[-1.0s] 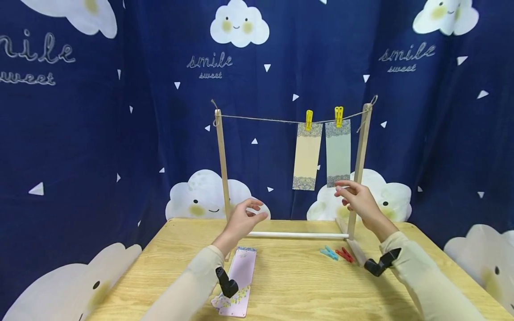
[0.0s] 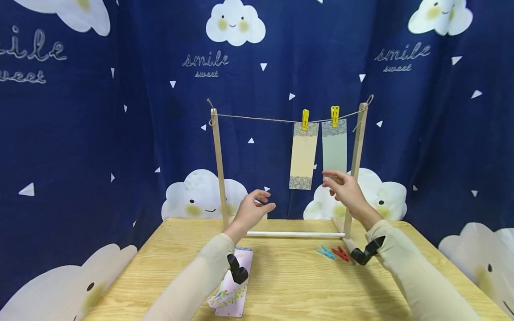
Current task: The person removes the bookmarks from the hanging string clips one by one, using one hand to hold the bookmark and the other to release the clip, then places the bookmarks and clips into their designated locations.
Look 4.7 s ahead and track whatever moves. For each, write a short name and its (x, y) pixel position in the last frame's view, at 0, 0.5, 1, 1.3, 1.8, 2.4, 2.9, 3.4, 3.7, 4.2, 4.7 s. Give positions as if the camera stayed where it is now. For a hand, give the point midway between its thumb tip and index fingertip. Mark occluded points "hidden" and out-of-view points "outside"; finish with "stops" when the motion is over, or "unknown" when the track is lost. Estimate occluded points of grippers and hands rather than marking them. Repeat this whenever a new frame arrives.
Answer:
left hand: (275, 200) (280, 199) (283, 196) (288, 192) (294, 187) (299, 182) stops
right hand: (326, 175) (320, 173) (321, 165) (319, 160) (315, 152) (315, 135) (316, 122) (314, 112) (313, 107) (311, 107) (305, 115)

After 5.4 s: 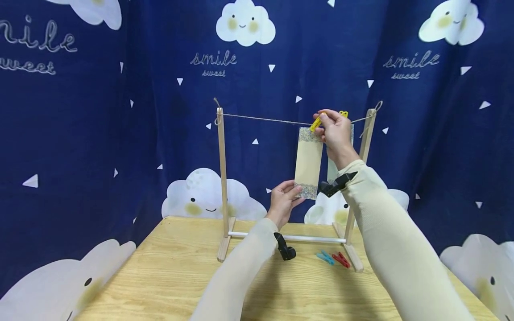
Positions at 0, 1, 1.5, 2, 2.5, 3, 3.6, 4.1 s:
cream bookmark with patterned ends: (308, 162) (299, 168) (299, 171) (294, 177) (294, 182) (289, 185) (284, 191) (276, 197)
yellow clothespin: (316, 123) (322, 119) (322, 126) (320, 133) (320, 139) (323, 148) (326, 159) (325, 169)
left hand: (302, 184) (293, 188) (292, 192) (287, 197) (287, 203) (282, 206) (277, 213) (269, 219)
right hand: (321, 113) (331, 110) (330, 116) (328, 124) (327, 130) (329, 138) (331, 149) (331, 161)

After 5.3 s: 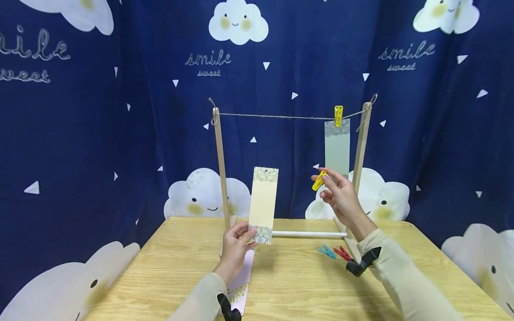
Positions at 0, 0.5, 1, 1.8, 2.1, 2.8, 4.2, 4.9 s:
cream bookmark with patterned ends: (263, 204) (257, 211) (254, 214) (250, 216) (249, 222) (244, 230) (243, 270) (239, 283)
yellow clothespin: (319, 181) (318, 191) (318, 196) (323, 212) (325, 214) (328, 233) (328, 260) (326, 255)
left hand: (258, 227) (252, 233) (248, 237) (245, 240) (243, 245) (237, 250) (238, 282) (237, 296)
right hand: (323, 172) (321, 182) (320, 188) (325, 204) (328, 206) (329, 220) (322, 247) (321, 252)

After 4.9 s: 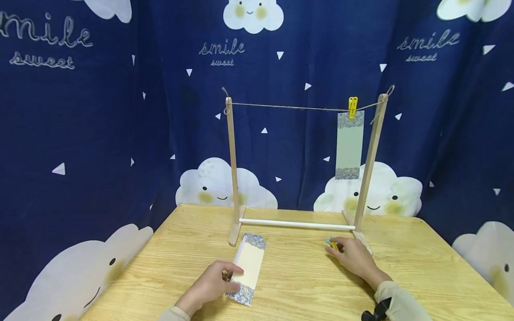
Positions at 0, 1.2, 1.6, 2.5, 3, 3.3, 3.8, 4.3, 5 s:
left hand: (245, 280) (245, 286) (246, 268) (259, 225) (263, 213) (268, 207) (281, 192) (299, 186) (333, 170)
right hand: (329, 243) (328, 250) (332, 236) (342, 205) (350, 192) (355, 182) (362, 162) (367, 141) (372, 109)

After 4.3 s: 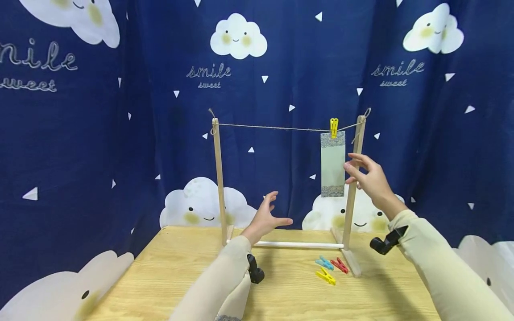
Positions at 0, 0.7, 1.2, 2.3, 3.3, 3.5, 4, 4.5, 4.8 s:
pale green bookmark with patterned ends: (333, 164) (333, 164) (333, 164) (332, 168) (328, 167) (328, 167) (325, 169) (317, 177) (313, 180)
yellow clothespin: (334, 128) (334, 128) (334, 128) (335, 135) (344, 123) (343, 124) (344, 126) (341, 135) (340, 140)
left hand: (287, 205) (319, 188) (330, 183) (331, 188) (329, 189) (328, 188) (325, 190) (317, 199) (313, 202)
right hand: (349, 159) (352, 130) (338, 111) (338, 124) (357, 118) (356, 120) (355, 119) (349, 126) (347, 130)

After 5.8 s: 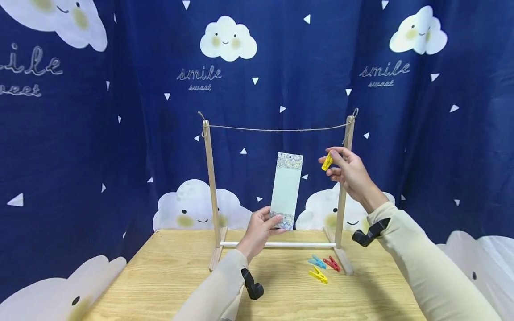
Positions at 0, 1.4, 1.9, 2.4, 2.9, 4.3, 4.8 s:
pale green bookmark with patterned ends: (286, 191) (259, 223) (251, 234) (249, 247) (240, 262) (231, 294) (231, 297)
yellow clothespin: (327, 161) (320, 196) (320, 211) (327, 230) (335, 258) (336, 266) (335, 269)
left hand: (285, 214) (257, 244) (248, 256) (246, 268) (236, 282) (229, 315) outside
right hand: (330, 151) (322, 187) (321, 202) (327, 220) (334, 243) (330, 264) (330, 267)

